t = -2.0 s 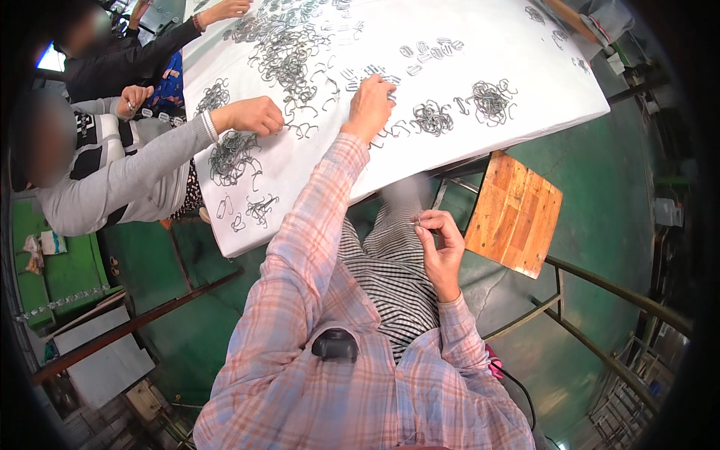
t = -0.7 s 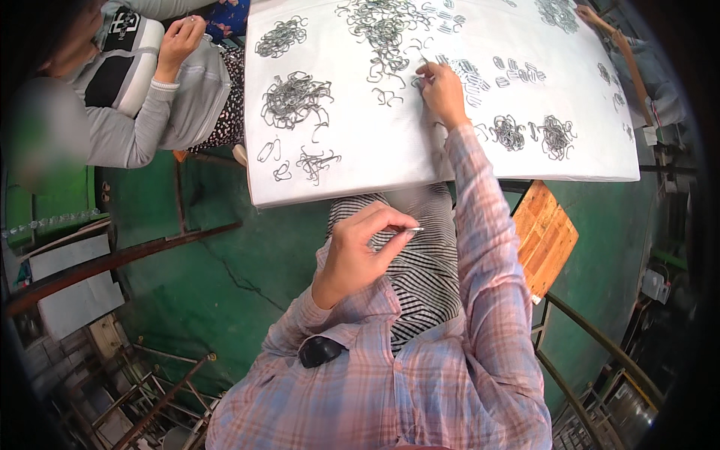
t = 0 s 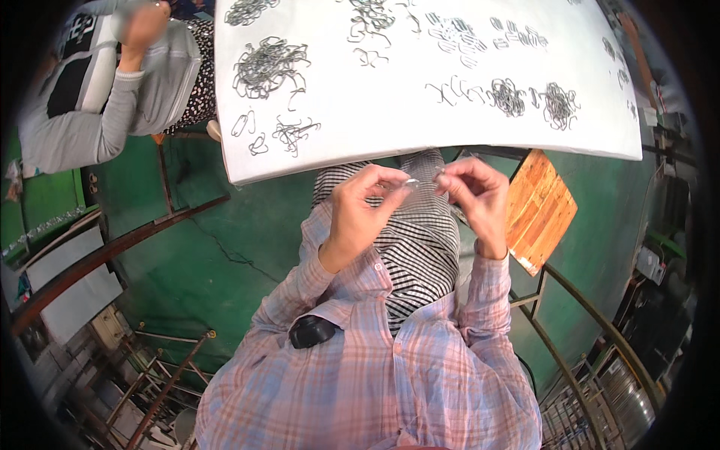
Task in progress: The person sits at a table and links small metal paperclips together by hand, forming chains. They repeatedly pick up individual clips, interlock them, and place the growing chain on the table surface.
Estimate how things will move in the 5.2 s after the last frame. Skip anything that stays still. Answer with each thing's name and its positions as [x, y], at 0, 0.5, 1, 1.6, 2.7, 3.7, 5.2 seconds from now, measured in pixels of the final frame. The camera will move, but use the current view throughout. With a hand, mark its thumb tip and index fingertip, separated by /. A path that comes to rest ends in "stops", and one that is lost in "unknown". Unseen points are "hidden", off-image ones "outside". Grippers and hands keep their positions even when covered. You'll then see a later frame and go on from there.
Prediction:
linked metal clip chain: [411, 182] [427, 178] [447, 184] [441, 189] [412, 179] [432, 172] [420, 174]
flat silver link: hidden hidden hidden [455, 89] [412, 179] [431, 172] [420, 174]
curved wire clip: hidden hidden hidden hidden [365, 55] [446, 168] hidden
left hand: [402, 191]/[402, 177] [416, 185]/[412, 173] [431, 147]/[436, 139] [451, 92]/[453, 84] [397, 186]/[405, 174] [421, 182]/[420, 166] [410, 178]/[417, 166]
right hand: [439, 173]/[440, 171] [440, 188]/[447, 183] [451, 192]/[459, 193] [442, 195]/[449, 194] [366, 52]/[372, 50] [439, 177]/[447, 175] [432, 144]/[436, 136]

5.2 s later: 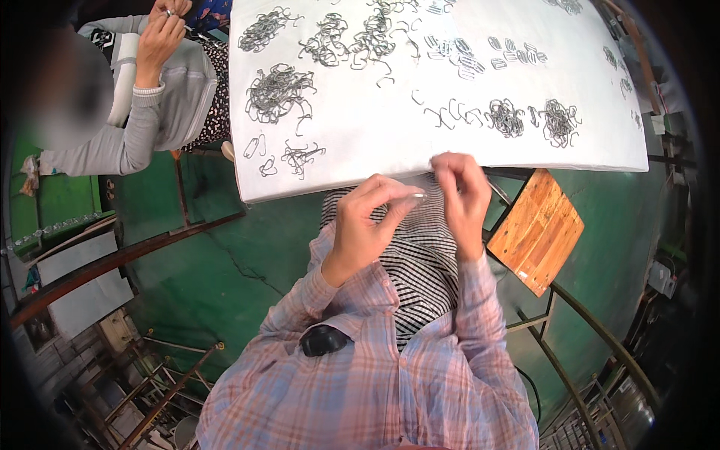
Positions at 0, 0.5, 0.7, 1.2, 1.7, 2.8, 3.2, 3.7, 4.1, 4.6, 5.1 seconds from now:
linked metal clip chain: [417, 196] [418, 202] [421, 200] [443, 195] [448, 203] [413, 209] [407, 218] [408, 224] [412, 224] [403, 196] [408, 199]
flat silver link: [417, 196] [418, 202] [421, 200] [440, 195] hidden hidden hidden hidden hidden hidden hidden
curved wire clip: hidden [401, 62] [413, 100] [455, 195] hidden hidden hidden hidden hidden hidden hidden
curved wire clip: hidden hidden hidden hidden hidden hidden hidden hidden [392, 74] [429, 196] [416, 197]
left hand: [408, 200]/[414, 189] [411, 206]/[416, 196] [414, 206]/[419, 195] [435, 204]/[430, 194] [428, 56]/[423, 50] [408, 212]/[410, 201] [404, 223]/[404, 212] [405, 227]/[406, 220] [408, 226]/[410, 217] [398, 206]/[397, 192] [396, 192]/[400, 177]
right hand: [431, 167]/[434, 159] [398, 68]/[403, 62] [426, 112]/[426, 107] [448, 204]/[457, 200] [451, 217]/[455, 216] [415, 117]/[407, 102] [393, 72]/[375, 63] [400, 93]/[401, 93] [389, 85]/[398, 82] [432, 202]/[436, 197] [417, 208]/[425, 204]

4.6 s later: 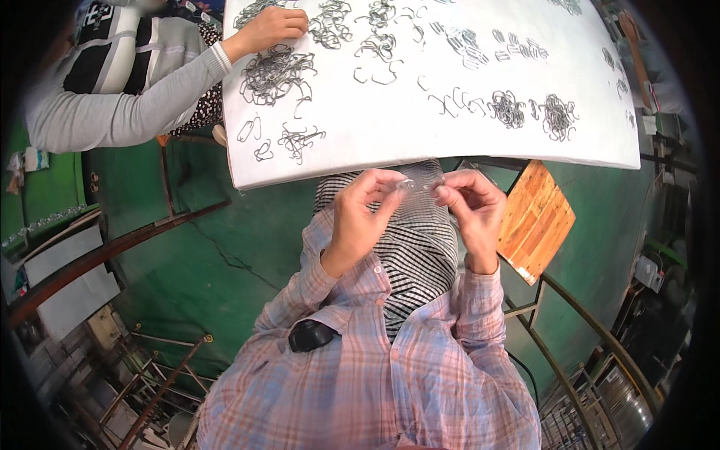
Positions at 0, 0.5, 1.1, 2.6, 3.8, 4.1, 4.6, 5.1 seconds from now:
linked metal clip chain: [406, 183] [413, 186] [424, 193] [414, 192] [404, 193] [412, 190] [425, 184] [423, 193]
flat silver link: hidden hidden [443, 35] [414, 192] [404, 193] [412, 190] [423, 184] hidden
curved wire clip: hidden hidden hidden [392, 33] [427, 87] [435, 132] [437, 174] hidden
left hand: [400, 193]/[400, 179] [399, 178]/[404, 164] [441, 42]/[439, 35] [401, 196]/[410, 184] [397, 199]/[400, 185] [403, 198]/[405, 184] [417, 195]/[415, 182] [442, 43]/[438, 35]
right hand: [437, 190]/[441, 185] [422, 195]/[431, 192] [424, 202]/[432, 200] [398, 35]/[390, 31] [428, 94]/[434, 96] [438, 129]/[444, 133] [438, 182]/[448, 179] [428, 199]/[435, 198]

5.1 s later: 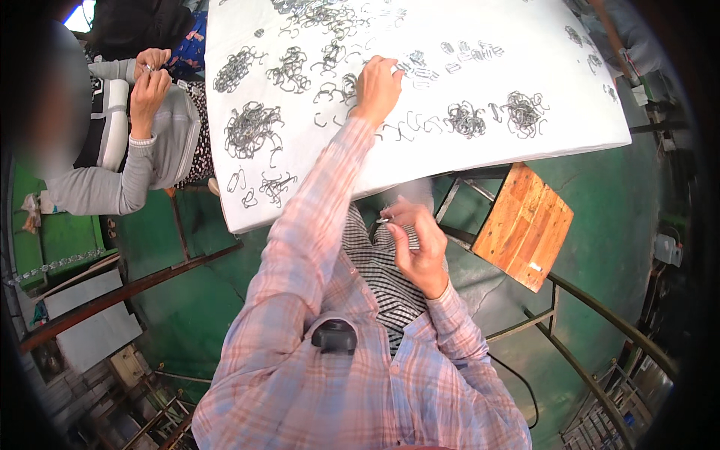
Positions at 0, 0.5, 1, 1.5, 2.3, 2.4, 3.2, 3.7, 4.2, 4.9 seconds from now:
linked metal clip chain: [384, 219] [387, 213] [376, 201] [370, 211] [365, 205] [365, 206] [373, 202] [384, 213] [388, 198] [378, 203]
flat silver link: [402, 67] [386, 165] [374, 199] [370, 211] [365, 205] [365, 206] [372, 201] hidden hidden hidden
curved wire clip: [375, 141] [375, 141] [375, 141] [375, 141] [375, 141] [375, 149] [379, 198] hidden hidden hidden
flat silver link: hidden hidden hidden hidden hidden hidden hidden hidden [388, 154] [378, 203]
left hand: [399, 70]/[395, 63] [381, 173]/[382, 161] [369, 208]/[370, 193] [361, 220]/[364, 206] [360, 210]/[363, 200] [361, 212]/[362, 201] [370, 211]/[363, 200] [400, 89]/[402, 83] [386, 161]/[384, 152] [370, 208]/[373, 195]
right hand: [389, 224]/[395, 223] [393, 214]/[396, 213] [383, 212]/[384, 208] [383, 133]/[386, 126] [391, 139]/[392, 137] [392, 141]/[391, 138] [383, 205]/[386, 203] [387, 222]/[394, 222] [393, 207]/[398, 206] [361, 114]/[360, 111]

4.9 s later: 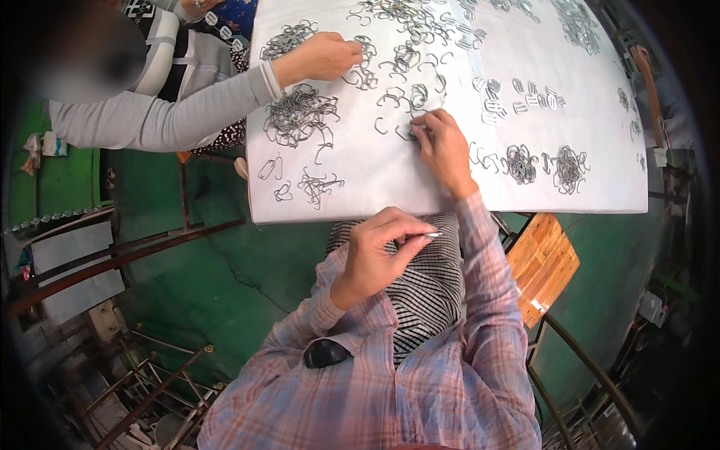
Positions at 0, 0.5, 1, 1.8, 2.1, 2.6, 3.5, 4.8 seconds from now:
linked metal clip chain: [432, 235] [426, 233] [423, 226] [434, 226] [439, 228] [437, 230] [425, 229] [407, 240]
curved wire clip: hidden [393, 99] [450, 201] [445, 228] hidden hidden hidden hidden
flat silver link: hidden hidden hidden hidden hidden [484, 118] [422, 226] [407, 240]
left hand: [421, 237]/[430, 227] [417, 233]/[423, 225] [416, 231]/[414, 220] [424, 233]/[419, 223] [423, 227]/[426, 217] [481, 119]/[477, 109] [414, 234]/[415, 217] [397, 246]/[397, 241]
right hand: [418, 129]/[417, 126] [401, 97]/[400, 94] [452, 202]/[454, 199] [445, 240]/[451, 234] [445, 235]/[453, 235] [439, 243]/[447, 244] [431, 241]/[436, 242] [551, 145]/[551, 138]

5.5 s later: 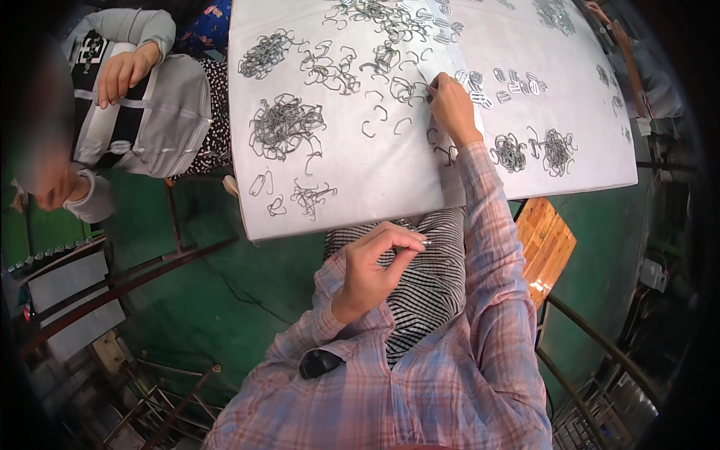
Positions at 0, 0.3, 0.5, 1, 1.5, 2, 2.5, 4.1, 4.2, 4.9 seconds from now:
linked metal clip chain: [424, 243] [423, 243] [426, 242] [427, 231] [440, 226] [460, 229] [447, 230] [429, 258] [429, 257] [423, 245]
curved wire clip: hidden [419, 82] [421, 98] [444, 228] hidden hidden hidden hidden hidden hidden
flat silver link: hidden hidden hidden hidden hidden hidden [480, 108] [429, 258] [429, 257] [423, 245]
left hand: [412, 246]/[413, 246] [415, 248]/[415, 247] [415, 246]/[416, 242] [419, 237]/[414, 216] [418, 222]/[428, 199] [423, 166]/[432, 158] [478, 113]/[469, 107] [421, 259]/[430, 249] [421, 259]/[430, 249] [412, 248]/[419, 239]
right hand: [429, 89]/[433, 89] [423, 83]/[424, 80] [436, 100]/[432, 94] [441, 237]/[448, 233] [460, 233]/[467, 233] [473, 233]/[480, 237] [448, 239]/[458, 241] [435, 55]/[432, 47] [434, 53]/[430, 46] [426, 73]/[431, 72]

